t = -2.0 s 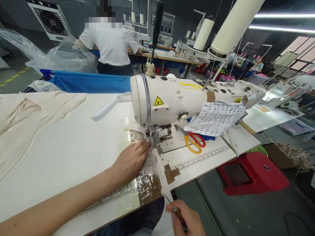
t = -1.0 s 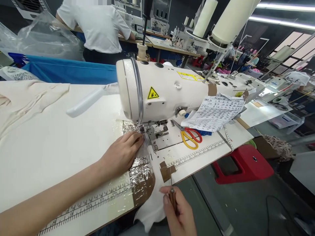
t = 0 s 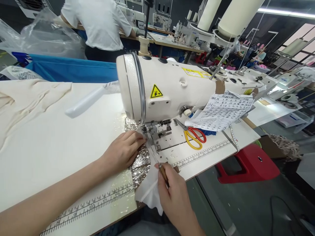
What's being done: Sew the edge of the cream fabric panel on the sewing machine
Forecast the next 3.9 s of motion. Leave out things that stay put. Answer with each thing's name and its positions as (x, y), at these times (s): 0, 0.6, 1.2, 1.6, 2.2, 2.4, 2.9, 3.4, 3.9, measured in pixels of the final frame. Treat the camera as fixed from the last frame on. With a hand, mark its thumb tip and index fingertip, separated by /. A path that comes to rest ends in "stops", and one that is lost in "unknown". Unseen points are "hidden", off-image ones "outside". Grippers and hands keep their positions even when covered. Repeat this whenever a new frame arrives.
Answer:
cream fabric panel: (150, 182) (146, 173) (132, 174) (142, 160) (141, 157) stops
wooden-handled awl: (162, 170) (155, 159) (118, 189) (155, 152) (152, 150) (153, 150) (152, 150) (151, 149) hidden
left hand: (138, 144)/(146, 141) (139, 145)/(146, 140) (142, 137)/(142, 139) (140, 135)/(140, 138) (141, 134)/(141, 137) (140, 134)/(141, 137) (141, 134)/(140, 138) (135, 136)/(139, 137) (140, 135)/(139, 138)
right hand: (163, 173)/(154, 168) (157, 163)/(150, 160) (127, 193)/(117, 180) (158, 158)/(155, 150) (155, 155)/(152, 147) stops

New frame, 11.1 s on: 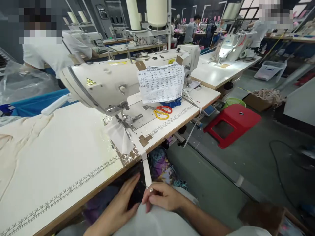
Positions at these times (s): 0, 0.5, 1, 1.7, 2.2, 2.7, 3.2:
cream fabric panel: (118, 136) (118, 136) (118, 136) (118, 136) (118, 136) (118, 136) (125, 138)
wooden-handled awl: (153, 191) (161, 162) (151, 175) (160, 167) (162, 174) (166, 151) (139, 116)
white elastic tape: (146, 165) (149, 159) (143, 157) (151, 164) (149, 164) (145, 157) (144, 149)
right hand: (149, 198)/(144, 203) (158, 168)/(154, 170) (153, 178)/(149, 180) (158, 173)/(156, 173) (160, 176)/(157, 176) (164, 157)/(160, 149) (143, 119)/(139, 114)

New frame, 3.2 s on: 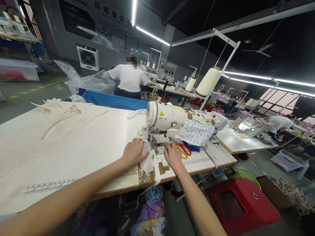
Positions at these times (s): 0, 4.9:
cream fabric panel: (147, 157) (118, 166)
left hand: (147, 149)/(144, 145) outside
right hand: (167, 149)/(165, 143) (157, 179)/(159, 188)

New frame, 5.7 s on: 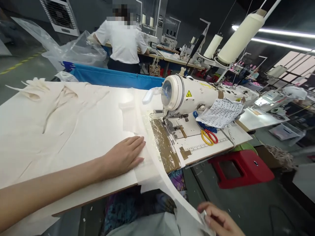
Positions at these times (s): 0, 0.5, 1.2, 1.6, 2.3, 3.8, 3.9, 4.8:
cream fabric panel: (144, 151) (135, 132) (134, 130) (136, 129) (136, 129) (135, 124) stops
small flat metal tool: (204, 216) (151, 136) (146, 137) (150, 143) (152, 150) (153, 152) (151, 149) (159, 155)
left hand: (143, 158)/(145, 144) (137, 148)/(144, 141) (136, 147)/(143, 141) (136, 147)/(144, 142) (136, 149)/(144, 145) (139, 154)/(148, 147) (140, 157)/(149, 150) (140, 159)/(149, 152)
right hand: (205, 214)/(211, 226) (150, 139)/(149, 136) (147, 141)/(144, 140) (153, 144)/(151, 143) (154, 153)/(151, 153) (155, 158)/(152, 156) (153, 154)/(150, 152) (161, 158)/(158, 158)

